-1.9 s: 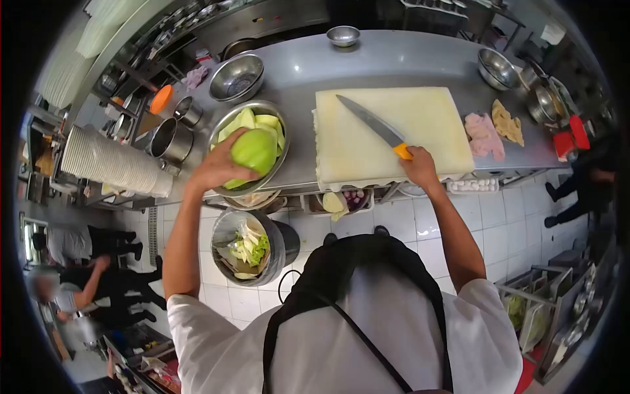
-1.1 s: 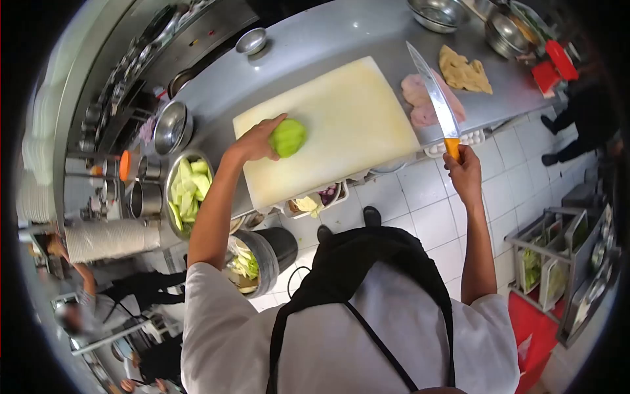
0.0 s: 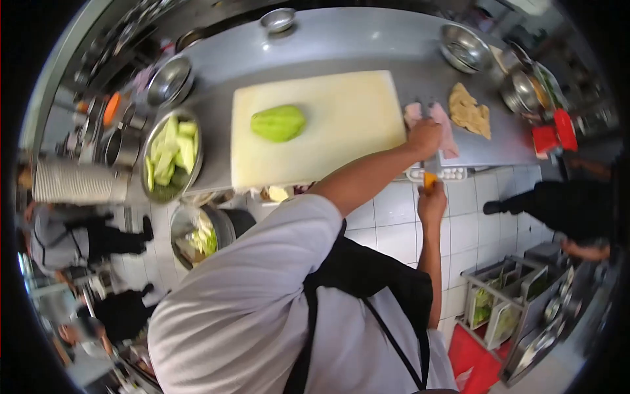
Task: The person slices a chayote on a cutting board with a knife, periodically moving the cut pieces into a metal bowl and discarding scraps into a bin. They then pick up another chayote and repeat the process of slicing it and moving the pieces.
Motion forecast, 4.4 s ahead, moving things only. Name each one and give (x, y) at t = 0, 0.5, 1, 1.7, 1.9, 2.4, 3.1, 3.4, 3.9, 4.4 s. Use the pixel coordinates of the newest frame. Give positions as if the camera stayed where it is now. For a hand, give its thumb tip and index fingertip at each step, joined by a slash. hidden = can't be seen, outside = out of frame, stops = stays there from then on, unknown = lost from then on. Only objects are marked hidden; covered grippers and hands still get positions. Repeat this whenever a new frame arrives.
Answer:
large knife with orange handle: (429, 163) (437, 197) (333, 143) (302, 151) (299, 149) (285, 152) (242, 159) (235, 154) (234, 152) (242, 148)
green chayote: (278, 123) (278, 123) (277, 133) (272, 133) (267, 135) (258, 142) (241, 148) (237, 147) (235, 147) (231, 148)
left hand: (435, 138)/(434, 136) (399, 146)/(401, 123) (288, 146)/(283, 124) (277, 151)/(259, 140) (268, 153)/(252, 138) (254, 152)/(243, 140) (246, 154)/(238, 142) stops
right hand: (421, 188)/(430, 185) (414, 244)/(419, 246) (346, 174)/(352, 174) (314, 183)/(323, 174) (314, 185)/(323, 176) (298, 182)/(310, 174) (254, 190)/(265, 182) (248, 192)/(258, 185) (244, 188)/(253, 180) (251, 187)/(263, 182)

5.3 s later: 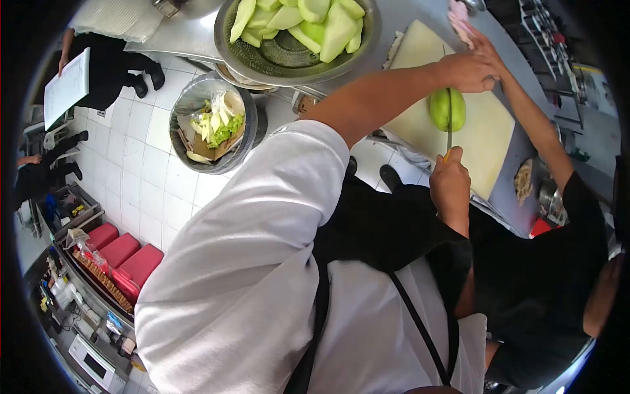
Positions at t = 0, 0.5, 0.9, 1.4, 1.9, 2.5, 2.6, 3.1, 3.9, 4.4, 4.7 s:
large knife with orange handle: (450, 116) (452, 131) (454, 131) (447, 131) (452, 118) (442, 110) (443, 109) (446, 109) stops
left hand: (494, 87)/(500, 79) (492, 102)/(496, 94) (481, 99)/(480, 91) (476, 91)/(479, 85) (484, 84)/(483, 73) (481, 82)/(481, 72) (484, 81)/(486, 72) (477, 79)/(479, 71) (468, 81)/(469, 77) (470, 76)/(473, 76) (470, 76)/(477, 75)
right hand: (441, 157)/(450, 160) (447, 174)/(453, 178) (451, 169)/(459, 167) (442, 169)/(452, 168) (449, 143)/(458, 144) (437, 136)/(447, 134) (439, 135)/(448, 135) (442, 133)/(452, 129) stops

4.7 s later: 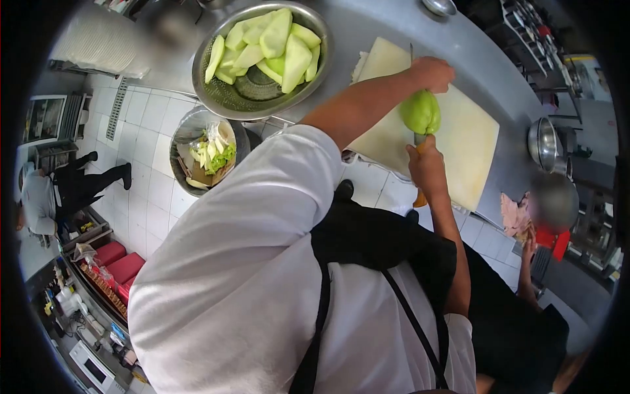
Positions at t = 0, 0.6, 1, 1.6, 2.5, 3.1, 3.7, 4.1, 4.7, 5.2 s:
large knife with orange handle: (416, 122) (420, 127) (421, 123) (446, 133) (445, 132) (415, 125) (413, 123) (414, 123) (412, 125) (408, 128)
green chayote: (420, 111) (399, 126) (396, 130) (403, 127) (401, 120) (397, 119) (398, 119) (400, 117) stops
left hand: (438, 85)/(448, 82) (433, 86)/(428, 64) (400, 125)/(380, 81) (405, 140)/(386, 98) (391, 128)/(392, 108) (391, 127)/(391, 109) (390, 126)/(391, 109) (390, 126)/(392, 108) (449, 90)/(452, 74) (442, 87)/(441, 73)
right hand: (410, 149)/(423, 144) (408, 148)/(418, 150) (411, 148)/(417, 150) (432, 157)/(441, 159) (436, 155)/(438, 160) (413, 156)/(419, 158) (413, 157)/(419, 158) (412, 156)/(418, 157) (414, 155)/(419, 155) (407, 157)/(412, 156)

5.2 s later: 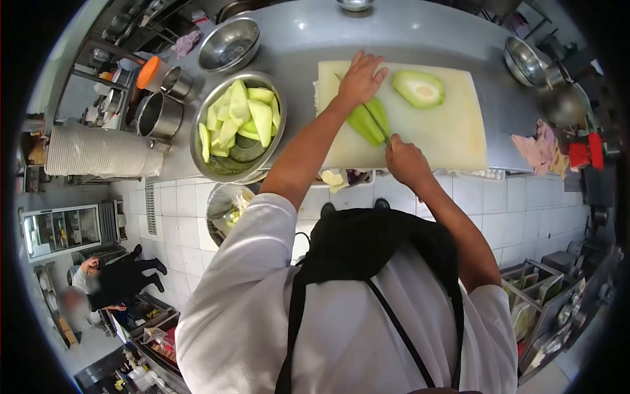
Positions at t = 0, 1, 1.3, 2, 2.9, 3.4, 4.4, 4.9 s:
large knife with orange handle: (378, 124) (405, 132) (410, 146) (416, 163) (406, 161) (406, 156) (409, 139) (424, 166)
green chayote: (368, 119) (358, 119) (359, 127) (378, 131) (377, 130) (376, 127) (378, 128) (383, 130)
left hand: (386, 72)/(381, 60) (352, 134)/(350, 109) (358, 143)/(346, 127) (367, 127)/(364, 122) (370, 125)/(369, 122) (368, 124)/(367, 124) (371, 125)/(369, 123) (375, 124)/(373, 116)
right hand: (389, 150)/(395, 147) (417, 160)/(420, 160) (423, 179)/(422, 168) (439, 207)/(434, 186) (426, 205)/(425, 184) (427, 201)/(427, 184) (428, 171)/(426, 161) (435, 182)/(428, 187)

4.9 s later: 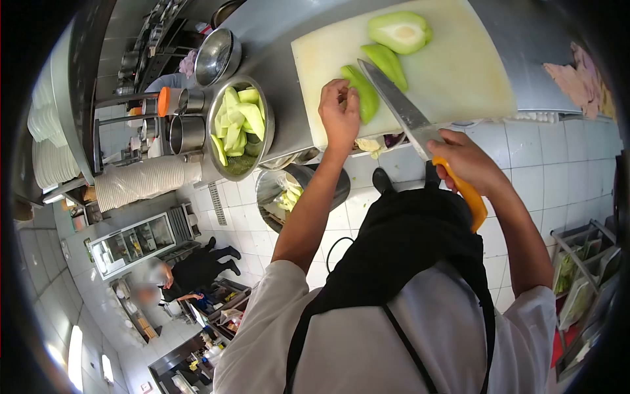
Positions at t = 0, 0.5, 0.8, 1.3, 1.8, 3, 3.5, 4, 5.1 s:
large knife with orange handle: (413, 126) (413, 127) (414, 120) (411, 117) (412, 119) (410, 121) (415, 119) (428, 136) (406, 131)
pale chayote core scrap: hidden hidden hidden hidden hidden hidden (363, 70) (366, 71) (266, 202)
left hand: (352, 90)/(347, 82) (349, 83)/(343, 77) (349, 85)/(344, 76) (347, 85)/(344, 77) (348, 85)/(345, 77) (347, 85)/(345, 78) (347, 78)/(357, 54) (358, 73)/(363, 69) (281, 207)/(257, 198)
right hand: (428, 144)/(427, 150) (429, 142)/(429, 152) (429, 132)/(428, 143) (425, 129)/(422, 138) (427, 131)/(426, 141) (423, 131)/(427, 146) (431, 136)/(435, 147) (447, 156)/(451, 167) (427, 155)/(429, 158)

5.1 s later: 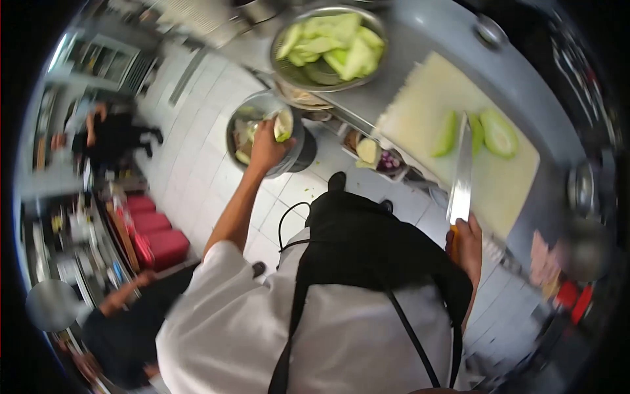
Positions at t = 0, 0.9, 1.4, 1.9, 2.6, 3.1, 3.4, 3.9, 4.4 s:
large knife with orange handle: (460, 192) (449, 213) (446, 210) (442, 208) (437, 202) (448, 197) (470, 214) (487, 242) (498, 227)
green chayote: (446, 134) (439, 139) (443, 138) (442, 137) (445, 137) (447, 140) (455, 150) (448, 135) (448, 135)
small green chayote sliver: hidden hidden hidden hidden hidden (495, 174) (495, 174) (481, 164) hidden
left hand: (292, 142)/(277, 114) (433, 157)/(448, 143) (435, 160)/(447, 145) (433, 157)/(446, 142) (432, 158)/(446, 142) (434, 158)/(446, 142) (445, 158)/(453, 141) (462, 157)/(465, 147) (436, 124)/(432, 120)
right hand: (460, 218)/(455, 219) (442, 254)/(448, 241) (439, 255)/(447, 241) (435, 255)/(443, 238) (431, 252)/(440, 232) (440, 238)/(445, 226) (460, 251)/(462, 242) (474, 266)/(478, 256) (484, 250)/(482, 246)

